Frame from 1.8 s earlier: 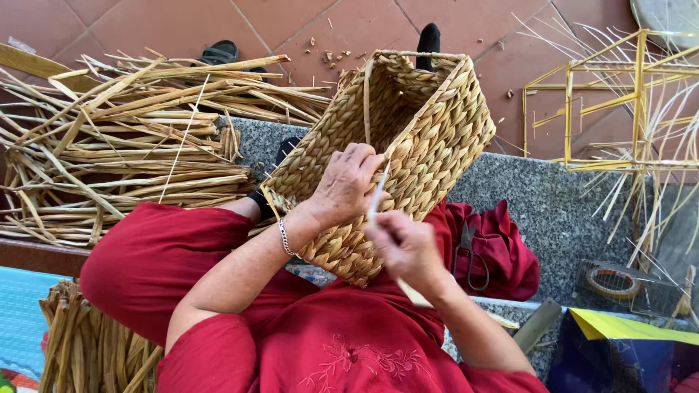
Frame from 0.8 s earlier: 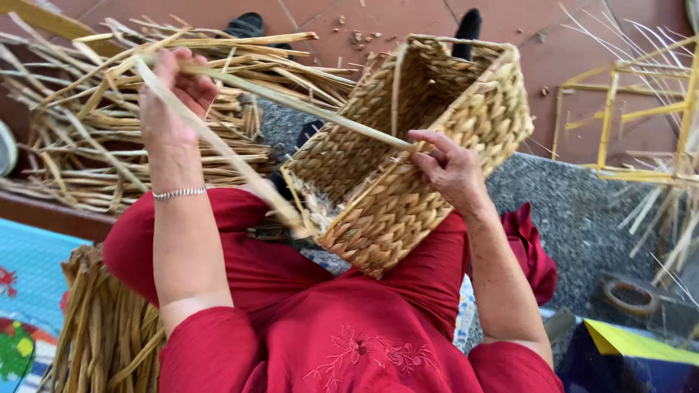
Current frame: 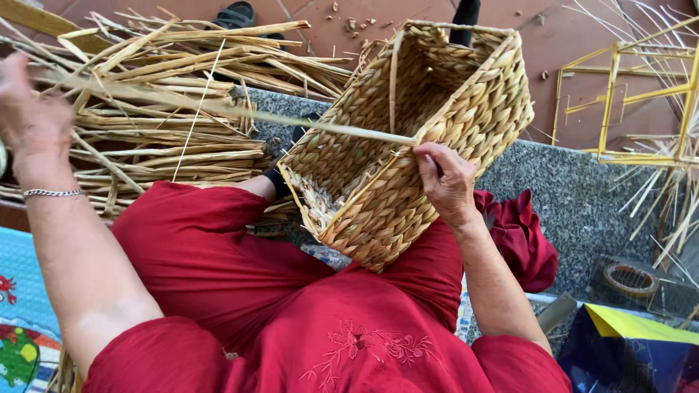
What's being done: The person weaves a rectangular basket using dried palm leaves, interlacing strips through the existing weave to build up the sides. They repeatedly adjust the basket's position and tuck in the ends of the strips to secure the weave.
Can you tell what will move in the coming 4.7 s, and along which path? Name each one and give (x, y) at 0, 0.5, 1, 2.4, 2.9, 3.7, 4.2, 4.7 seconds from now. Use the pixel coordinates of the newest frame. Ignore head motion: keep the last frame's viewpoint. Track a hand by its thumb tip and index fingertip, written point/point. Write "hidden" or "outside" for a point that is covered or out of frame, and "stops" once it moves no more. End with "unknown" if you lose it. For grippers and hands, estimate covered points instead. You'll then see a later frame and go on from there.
long dried palm strip: (186, 102) outside (360, 2) (348, 8) (420, 178) (481, 252) (483, 260) (460, 262)
left hand: (58, 85)/(41, 61) (297, 79)/(320, 102) (387, 141)/(383, 129) (403, 152)/(399, 136) (402, 147)/(403, 133) (407, 151)/(402, 145) (398, 157)/(390, 150) (385, 166)/(388, 156)
right hand: (420, 153)/(419, 148) (412, 157)/(417, 149) (409, 158)/(414, 150) (417, 173)/(422, 175) (497, 285)/(506, 283) (561, 338)/(567, 335) (415, 192)/(425, 188) (402, 211)/(409, 219)

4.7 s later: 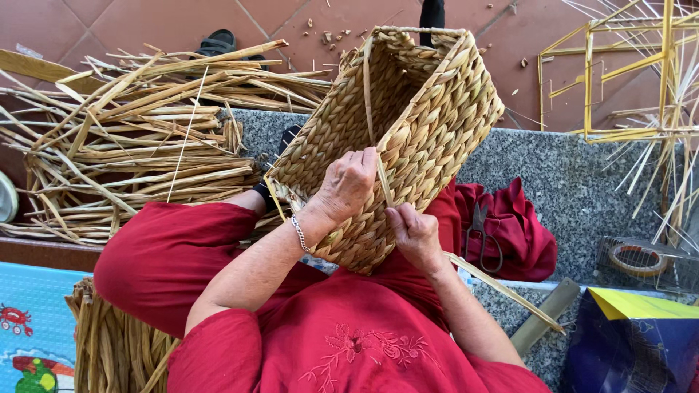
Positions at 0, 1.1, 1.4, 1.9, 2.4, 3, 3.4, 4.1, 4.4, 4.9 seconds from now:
long dried palm strip: (450, 257) (280, 116) (183, 99) (178, 116) (192, 88) (210, 42) (280, 23) (303, 25) (307, 50) (446, 236)
left hand: (367, 168)/(369, 158) (270, 107)/(283, 110) (141, 84)/(155, 89) (114, 88)/(110, 82) (120, 88)/(152, 102) (354, 156)/(354, 144) (358, 162)/(359, 150) (367, 163)/(370, 154) (369, 156)/(369, 155) (370, 164)/(372, 149)
right hand: (388, 211)/(397, 219) (380, 153)/(383, 136) (386, 152)/(392, 124) (387, 182)/(381, 167) (389, 184)/(378, 168) (388, 188)/(374, 172) (386, 185)/(374, 174) (372, 177)/(385, 174) (412, 205)/(419, 212) (533, 319)/(552, 332)

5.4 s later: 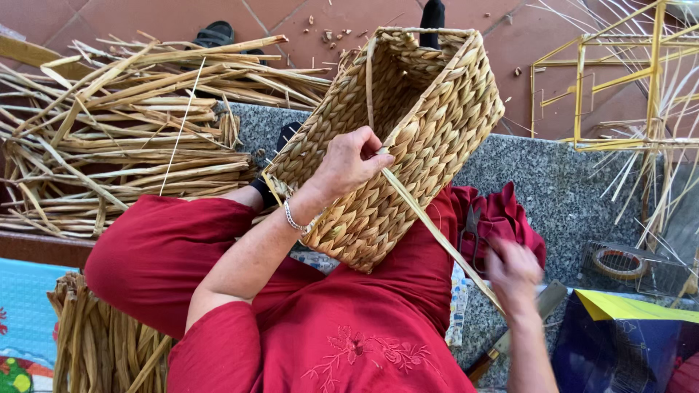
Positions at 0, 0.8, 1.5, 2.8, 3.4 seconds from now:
long dried palm strip: (446, 242) (434, 266) (382, 192) (242, 48) (220, 60)
left hand: (390, 160)/(377, 154) (374, 163)/(367, 164) (379, 156)/(367, 163) (260, 50)/(277, 59) (180, 30)/(172, 10)
right hand: (492, 252)/(494, 243) (382, 212)/(389, 222) (398, 171)/(390, 168) (381, 155)/(384, 144) (380, 185)/(377, 168)

